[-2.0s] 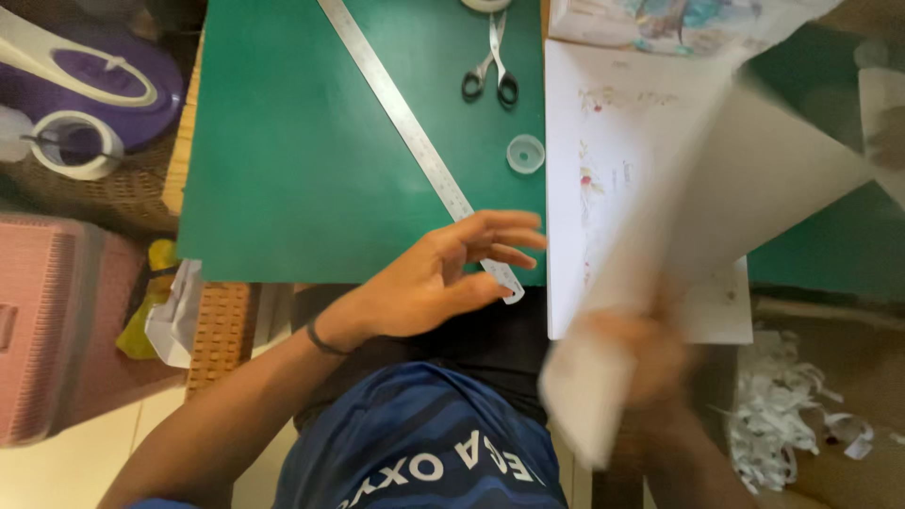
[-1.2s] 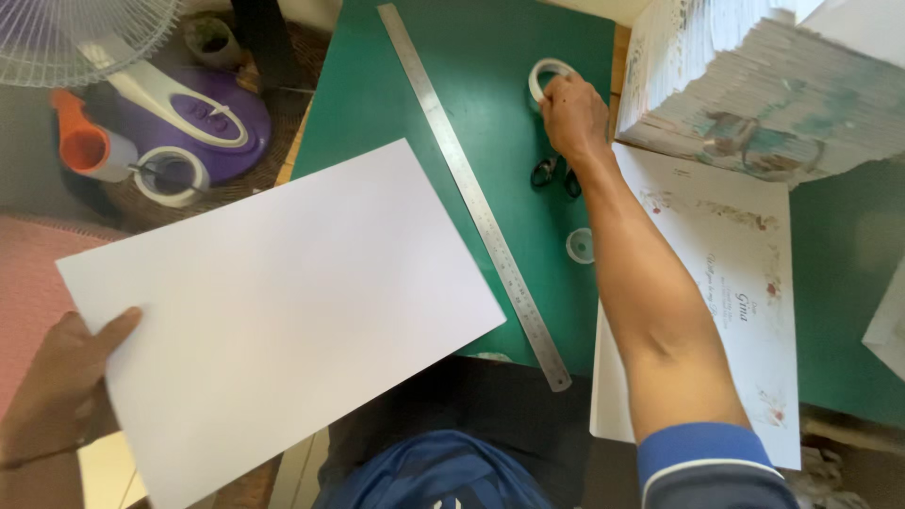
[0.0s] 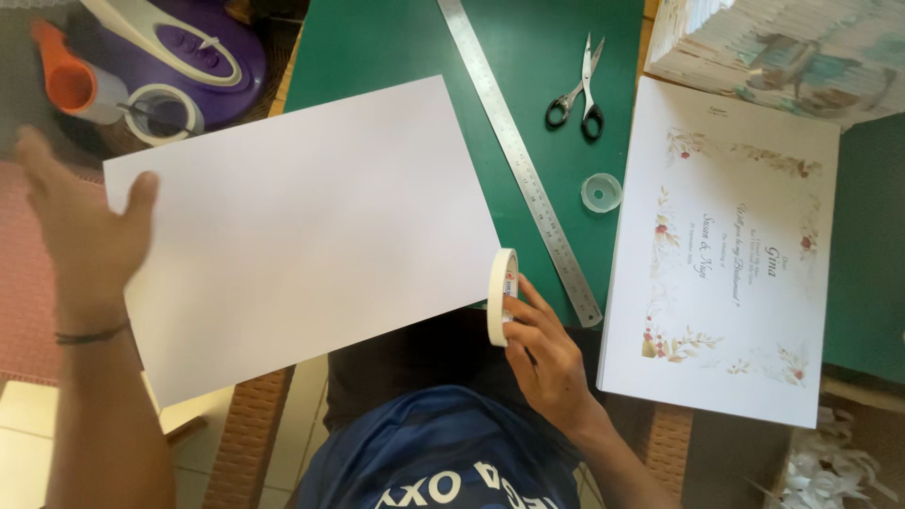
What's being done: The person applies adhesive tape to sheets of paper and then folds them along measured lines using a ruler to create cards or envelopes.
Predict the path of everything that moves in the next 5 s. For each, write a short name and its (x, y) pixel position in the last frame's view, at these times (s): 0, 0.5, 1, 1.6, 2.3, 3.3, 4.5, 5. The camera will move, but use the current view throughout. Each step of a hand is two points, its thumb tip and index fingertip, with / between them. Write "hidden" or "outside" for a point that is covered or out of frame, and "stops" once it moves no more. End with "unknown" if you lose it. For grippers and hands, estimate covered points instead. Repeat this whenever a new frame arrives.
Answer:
roll of white double-sided tape: (502, 297) (570, 281) (567, 263) (532, 335) (543, 300) hidden (522, 270) (516, 268)
black-handled scissors: (583, 88) (583, 88) (583, 88) (583, 88) (583, 88) (583, 88) (574, 206) (608, 168)
left hand: (147, 182)/(28, 131) (525, 299)/(548, 254) (516, 309)/(518, 272) (430, 61)/(426, 62) (433, 63)/(414, 51) (481, 242)/(497, 230) (514, 254)/(503, 265) (513, 258)/(504, 257)
right hand: (507, 334)/(504, 328) (536, 322)/(538, 314) (538, 324)/(527, 310) (525, 342)/(528, 323) (532, 331)/(526, 314) (519, 339)/(514, 307) (597, 233)/(568, 185) (650, 183)/(635, 144)

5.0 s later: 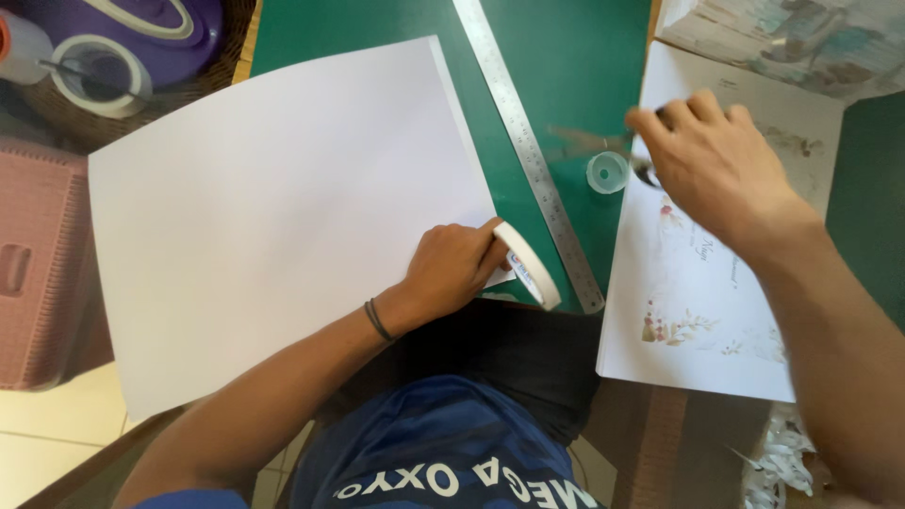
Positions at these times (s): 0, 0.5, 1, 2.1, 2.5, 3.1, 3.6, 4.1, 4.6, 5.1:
roll of white double-sided tape: (526, 264) (510, 261) (515, 283) (526, 317) (531, 323) (541, 295) (549, 272) (540, 254) (535, 289) (496, 231)
black-handled scissors: (615, 146) (574, 66) (574, 66) (574, 66) (574, 66) (574, 66) (589, 66) (584, 175) (625, 108) (595, 69)
left hand: (513, 243)/(503, 241) (517, 250)/(511, 240) (484, 296)/(489, 268) (429, 18)/(423, 20) (433, 10)/outside (503, 301)/(516, 275) (528, 252)/(510, 261) (518, 232)/(501, 242) (517, 261)/(511, 256) (476, 259)/(456, 208)
right hand: (658, 163)/(644, 119) (522, 314)/(533, 307) (498, 332)/(499, 317) (528, 323)/(525, 300) (531, 317)/(525, 299) (532, 321)/(525, 298) (597, 104)/(617, 74) (617, 199)/(598, 150) (635, 143)/(646, 93) (515, 281)/(514, 268)

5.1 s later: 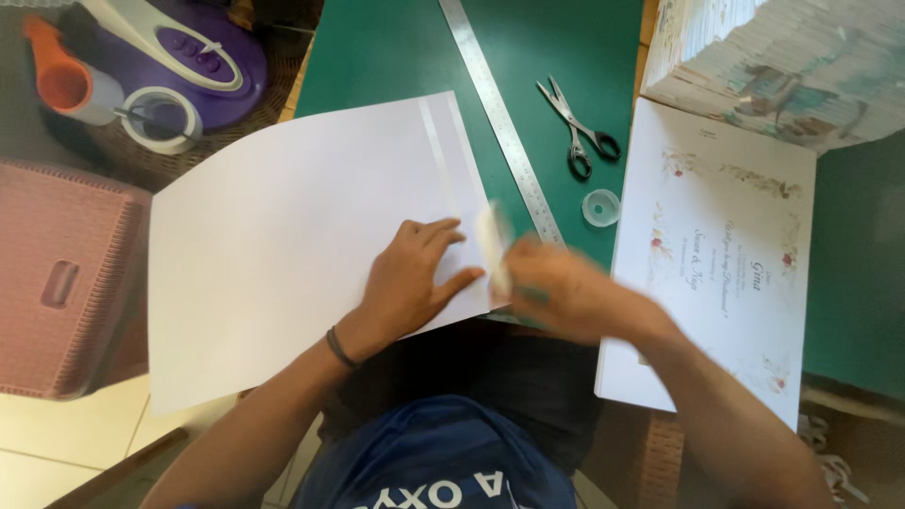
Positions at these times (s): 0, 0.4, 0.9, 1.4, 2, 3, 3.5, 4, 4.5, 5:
white sheet with floral "Linda" print: (311, 240) (313, 242) (269, 167) (339, 190) (452, 167) (521, 305) (519, 305) (513, 298) (472, 301) (430, 262)
second white sheet with floral "Linda" print: hidden hidden (422, 230) (454, 305) outside hidden hidden hidden hidden hidden
roll of white double-sided tape: (495, 252) (589, 123) stops
left hand: (477, 277)/(460, 233) (471, 345)/(476, 259) (141, 227)/(156, 209) (194, 328)/(208, 343) (265, 170)/(197, 83) (322, 370)/(235, 316) (266, 319)/(296, 294) (224, 324)/(237, 291) outside/(149, 264) (306, 89)/(306, 73)
right hand: (512, 296)/(511, 286) (489, 229)/(484, 195) (624, 222)/(616, 201) (438, 343)/(413, 350) (638, 188)/(672, 105) outside/(903, 328) outside/(901, 367) outside/(902, 374) outside (511, 99)/(521, 106)

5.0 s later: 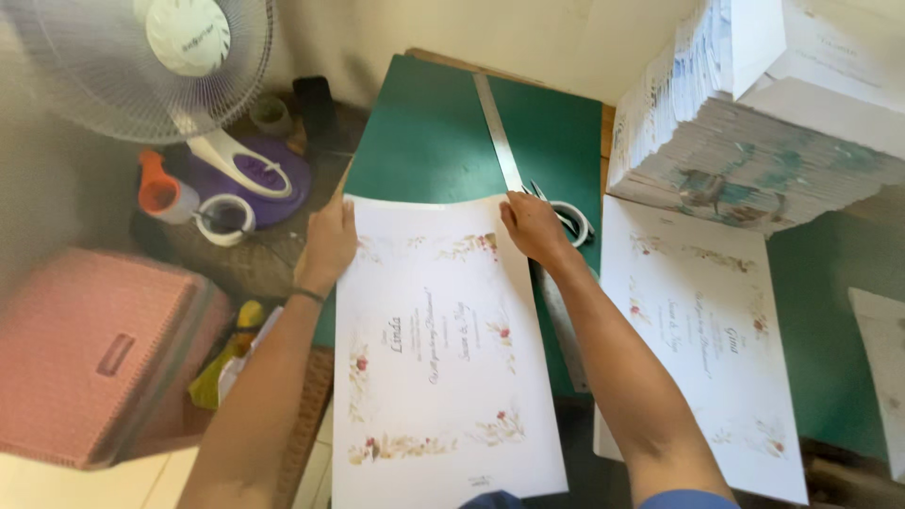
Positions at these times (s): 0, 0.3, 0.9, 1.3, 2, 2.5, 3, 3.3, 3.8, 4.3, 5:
white sheet with floral "Linda" print: (438, 346) (442, 326) (455, 325) (450, 312) (453, 323) (448, 309) (448, 311) (449, 310) (444, 312) (443, 324) (440, 322)
left hand: (350, 199)/(350, 188) (371, 187)/(372, 182) (406, 197)/(406, 190) (381, 216)/(362, 189) (380, 234)/(360, 201) (384, 230)/(366, 203) (383, 227)/(363, 201) (385, 229)/(362, 202) (380, 218)/(359, 205) (381, 214)/(374, 192) (386, 228)/(350, 200)
right hand: (503, 204)/(511, 209) (440, 183)/(438, 179) (418, 208)/(418, 197) (492, 197)/(503, 201) (371, 184)/(375, 183) (372, 173)/(377, 173) (383, 161)/(387, 167) (523, 256)/(521, 242) (652, 303)/(664, 275) (406, 207)/(412, 195) (428, 251)/(449, 228)

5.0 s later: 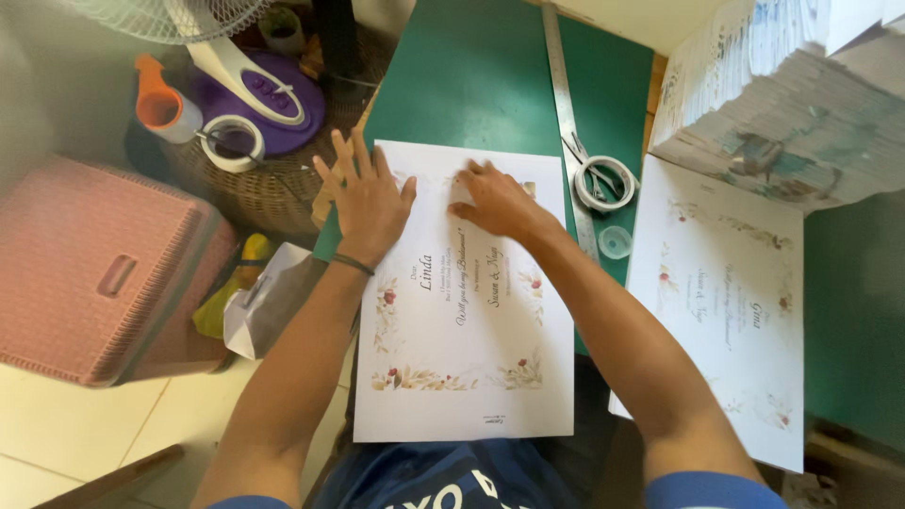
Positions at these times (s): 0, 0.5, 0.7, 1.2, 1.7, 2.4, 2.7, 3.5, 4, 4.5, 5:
second white sheet with floral "Linda" print: hidden (494, 64) (455, 190) (454, 289) (468, 292) (469, 287) (460, 292) (466, 287) (460, 284) (460, 291) (467, 289)
left hand: (414, 179)/(377, 145) (359, 159)/(384, 148) (371, 161)/(366, 148) (376, 175)/(368, 157) (430, 154)/(428, 137) (390, 180)/(372, 148) (387, 187)/(370, 158) (404, 189)/(373, 151) (402, 192)/(371, 156) (399, 191)/(375, 160) (403, 190)/(378, 163)
right hand: (456, 207)/(478, 184) (497, 128)/(487, 114) (489, 299)/(454, 290) (524, 143)/(562, 87) (454, 154)/(442, 145) (537, 161)/(551, 172) (426, 201)/(410, 178) (376, 133)/(379, 121) (373, 136)/(377, 129) (378, 148)/(377, 142) (400, 132)/(400, 132)

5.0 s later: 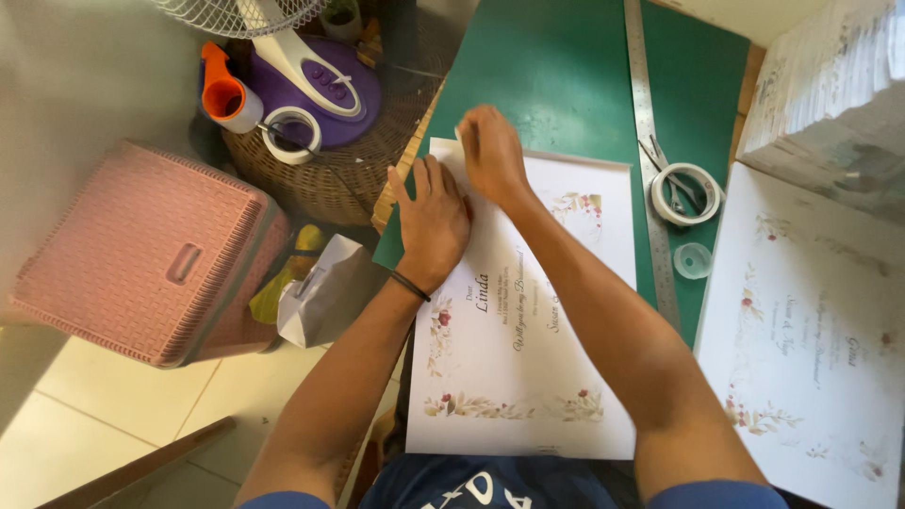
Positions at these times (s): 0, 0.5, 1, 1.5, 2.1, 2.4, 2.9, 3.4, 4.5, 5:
second white sheet with floral "Linda" print: (520, 300) (523, 296) (519, 304) (515, 305) (514, 311) (512, 298) (510, 231) (518, 210) stops
long steel ruler: (649, 167) (649, 167) (649, 167) (649, 167) (649, 167) (647, 180) (540, 195) (525, 196) (525, 210) (547, 207)
left hand: (463, 192)/(439, 162) (466, 192)/(440, 163) (453, 176)/(442, 164) (446, 185)/(447, 152) (515, 382)/(524, 313) (487, 456)/(553, 376) (506, 177)/(466, 116) (532, 139)/(520, 87) (537, 125)/(517, 114) (533, 200)/(519, 126)
right hand: (464, 131)/(463, 130) (856, 347)/(858, 342) (793, 247)/(797, 236) (490, 179)/(498, 178) (559, 392)/(578, 332) (655, 387)/(664, 334) (541, 409)/(546, 339) (520, 368)/(542, 337) (532, 359)/(558, 304) (536, 349)/(558, 307)

